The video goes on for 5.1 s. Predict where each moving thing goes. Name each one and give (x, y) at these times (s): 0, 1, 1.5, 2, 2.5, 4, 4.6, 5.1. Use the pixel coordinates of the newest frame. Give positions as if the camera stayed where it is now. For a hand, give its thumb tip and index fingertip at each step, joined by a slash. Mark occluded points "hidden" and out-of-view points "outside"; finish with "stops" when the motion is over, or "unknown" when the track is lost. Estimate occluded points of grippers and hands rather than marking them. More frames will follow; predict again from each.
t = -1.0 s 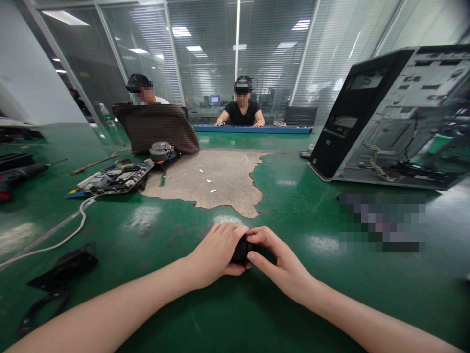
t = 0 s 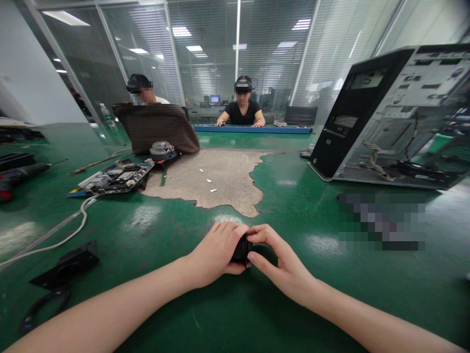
right hand: (251, 254)/(249, 246) (250, 258)/(248, 243) (251, 257)/(248, 242) (250, 255)/(247, 240) stops

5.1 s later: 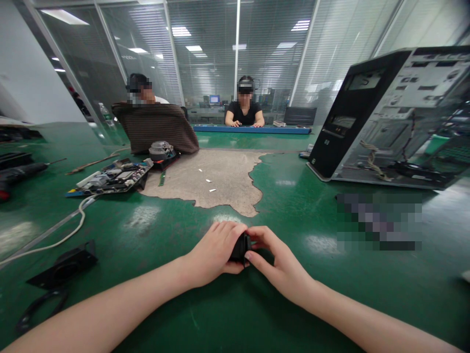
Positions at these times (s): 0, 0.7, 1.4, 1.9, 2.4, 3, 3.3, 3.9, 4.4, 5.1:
right hand: (250, 253)/(246, 236) (249, 258)/(246, 242) (252, 254)/(247, 247) (250, 256)/(246, 247) (251, 255)/(246, 245) (251, 255)/(247, 246) (249, 254)/(244, 238) (250, 258)/(246, 241) (250, 258)/(247, 240) (253, 255)/(248, 247)

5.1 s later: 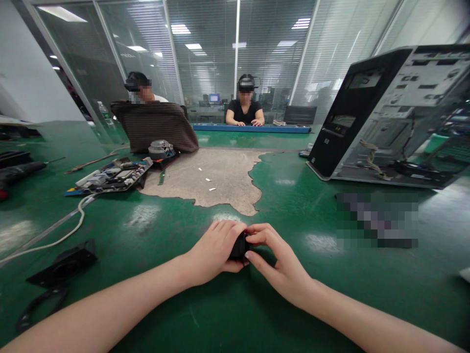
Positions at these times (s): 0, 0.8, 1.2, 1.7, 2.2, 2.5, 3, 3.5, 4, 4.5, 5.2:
small black threaded ring: (248, 245) (248, 245) (248, 244) (249, 244) (247, 244) (248, 244) (248, 244) (252, 243) (246, 244) (247, 246) (247, 255)
left hand: (240, 259)/(249, 231) (240, 259)/(249, 230) (240, 260)/(249, 231) (240, 259)/(250, 231) (240, 259)/(249, 231) (240, 258)/(249, 231) (240, 259)/(249, 231) (241, 261)/(250, 230) (242, 262)/(248, 233) (243, 263)/(250, 233) (243, 269)/(249, 239)
right hand: (252, 254)/(248, 246) (249, 257)/(246, 238) (250, 252)/(247, 233) (251, 253)/(248, 234) (251, 252)/(248, 234) (250, 255)/(248, 240) (251, 255)/(246, 238) (256, 250)/(254, 237) (242, 257)/(248, 241) (248, 249)/(245, 244) (245, 267)/(247, 252)

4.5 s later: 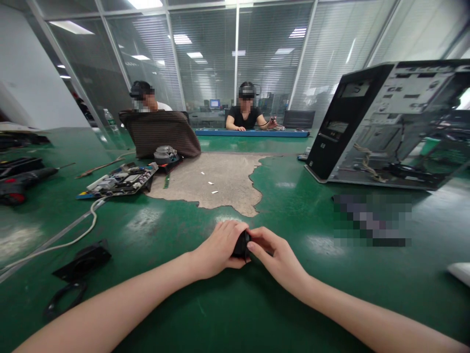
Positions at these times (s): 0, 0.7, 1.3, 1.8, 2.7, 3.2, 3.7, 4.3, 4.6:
right hand: (249, 245)/(247, 240) (247, 260)/(249, 247) (246, 258)/(248, 246) (248, 251)/(248, 246) (248, 251)/(249, 246) (248, 256)/(250, 247) (247, 260)/(249, 248) (247, 257)/(250, 247) (247, 251)/(248, 242)

